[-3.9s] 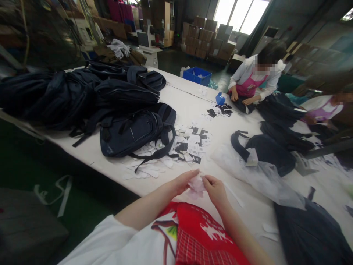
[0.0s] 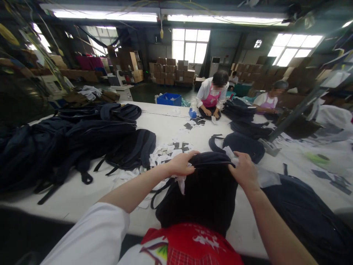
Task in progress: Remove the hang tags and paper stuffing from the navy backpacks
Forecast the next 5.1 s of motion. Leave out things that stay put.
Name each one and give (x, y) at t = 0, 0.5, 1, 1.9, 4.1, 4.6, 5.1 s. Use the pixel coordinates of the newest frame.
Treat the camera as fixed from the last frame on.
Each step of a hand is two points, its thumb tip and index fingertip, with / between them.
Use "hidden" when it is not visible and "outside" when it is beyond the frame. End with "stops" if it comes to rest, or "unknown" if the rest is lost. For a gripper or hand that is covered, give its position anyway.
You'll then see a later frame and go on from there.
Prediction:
crumpled white tissue: (181, 183) (188, 183) (198, 169) (164, 175) (160, 185) (158, 189) (160, 194)
navy backpack: (201, 193) (202, 193) (179, 196) (177, 191) (180, 173) (185, 185) (186, 185)
small white packet: (232, 156) (208, 179) (219, 168) (222, 159) hidden hidden hidden
left hand: (192, 169)/(200, 154) (202, 166)/(201, 157) (208, 154)/(209, 143) (188, 162)/(185, 148) (187, 167)/(186, 167) (184, 171)/(184, 170) (188, 179)/(181, 176)
right hand: (229, 165)/(231, 156) (205, 178)/(207, 175) (213, 165)/(212, 156) (219, 161)/(219, 164) (209, 182)/(209, 191) (210, 183)/(207, 179) (213, 172)/(209, 173)

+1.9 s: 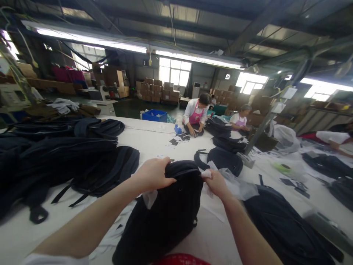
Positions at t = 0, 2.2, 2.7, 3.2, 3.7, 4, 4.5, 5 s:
crumpled white tissue: (149, 197) (144, 208) (142, 213) (145, 220) (155, 212) (162, 209) (168, 189) (180, 190)
navy backpack: (163, 213) (176, 209) (176, 215) (175, 211) (181, 210) (183, 202) (195, 196) (202, 206)
left hand: (175, 180)/(171, 166) (173, 186)/(172, 185) (171, 190)/(170, 188) (174, 198)/(167, 196) (183, 190)/(178, 191) (185, 184)/(177, 185) (190, 167)/(185, 163) (199, 178)/(192, 177)
right hand: (204, 177)/(204, 180) (195, 199)/(196, 209) (197, 201)/(194, 197) (200, 189)/(196, 190) (193, 183)/(194, 187) (198, 173)/(205, 178) (195, 151)/(198, 155) (198, 173)/(197, 175)

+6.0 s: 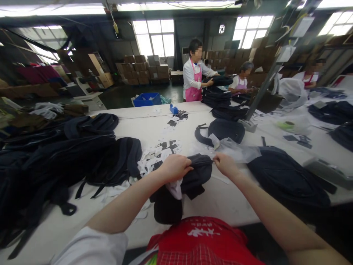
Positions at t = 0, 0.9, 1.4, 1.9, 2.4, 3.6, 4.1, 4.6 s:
crumpled white tissue: (175, 188) (156, 148) (160, 185) (114, 217) (13, 186) hidden (107, 187) (90, 196)
navy backpack: (182, 188) (188, 161) (166, 169) (157, 189) (72, 210) hidden (128, 189) (117, 195)
left hand: (193, 168)/(186, 169) (158, 125)/(157, 124) (156, 156)/(157, 168) (122, 189)/(119, 195) (47, 172)/(57, 162) unknown
right hand: (215, 160)/(213, 161) (204, 156)/(204, 154) (178, 191)/(177, 172) (158, 228)/(150, 208) (159, 204)/(156, 195) (162, 169)/(160, 169) (178, 151)/(177, 150) (160, 169)/(163, 169)

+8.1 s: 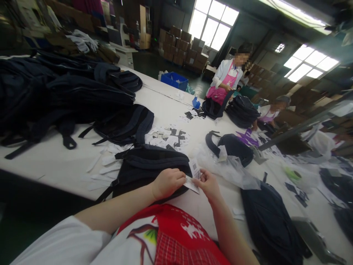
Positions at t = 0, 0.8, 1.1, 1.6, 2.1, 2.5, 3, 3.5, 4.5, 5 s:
crumpled white tissue: hidden (168, 194) (169, 203) (179, 203) (186, 182) (190, 179) (172, 182) (170, 191) (171, 199) (172, 203)
navy backpack: (149, 173) (149, 173) (149, 173) (149, 173) (157, 160) (154, 163) (156, 163) (150, 168) (155, 162) (154, 171)
black and white hang tag: (192, 180) (179, 182) (188, 194) (195, 194) (206, 185) (204, 192) (190, 177) (190, 186) hidden hidden
left hand: (184, 183)/(184, 183) (175, 178)/(178, 172) (180, 188)/(178, 191) (189, 193)/(188, 196) (195, 175)/(191, 173) (194, 174)/(192, 172) (182, 167)/(178, 168) (181, 172)/(178, 174) (191, 187)/(191, 184) (193, 188)/(189, 189)
right hand: (192, 178)/(197, 171) (201, 184)/(204, 191) (206, 180)/(203, 171) (206, 177)/(206, 175) (211, 182)/(210, 174) (200, 179)/(202, 173) (185, 162)/(183, 162) (184, 167)/(184, 159) (184, 189)/(181, 170) (186, 193)/(183, 171)

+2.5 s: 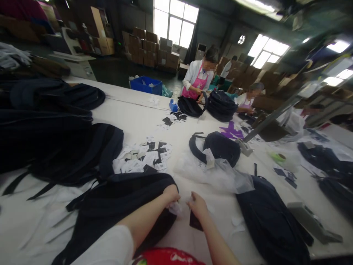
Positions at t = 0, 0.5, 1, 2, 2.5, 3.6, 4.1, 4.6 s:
crumpled white tissue: (175, 208) (136, 251) outside outside outside outside outside outside
navy backpack: (119, 210) (110, 224) (98, 238) (97, 233) (96, 251) (88, 261) (84, 258) (84, 258)
black and white hang tag: (196, 220) (169, 221) (168, 240) hidden hidden outside (184, 226) (168, 234)
left hand: (180, 200)/(177, 198) (151, 217)/(146, 220) (148, 231)/(143, 235) outside/(162, 251) outside outside outside (166, 251)/(178, 202)
right hand: (189, 203)/(190, 193) (158, 200)/(159, 198) (155, 214)/(156, 197) outside/(146, 230) outside/(151, 229) (157, 262)/(154, 252) (184, 227)/(186, 222) (157, 233)/(162, 234)

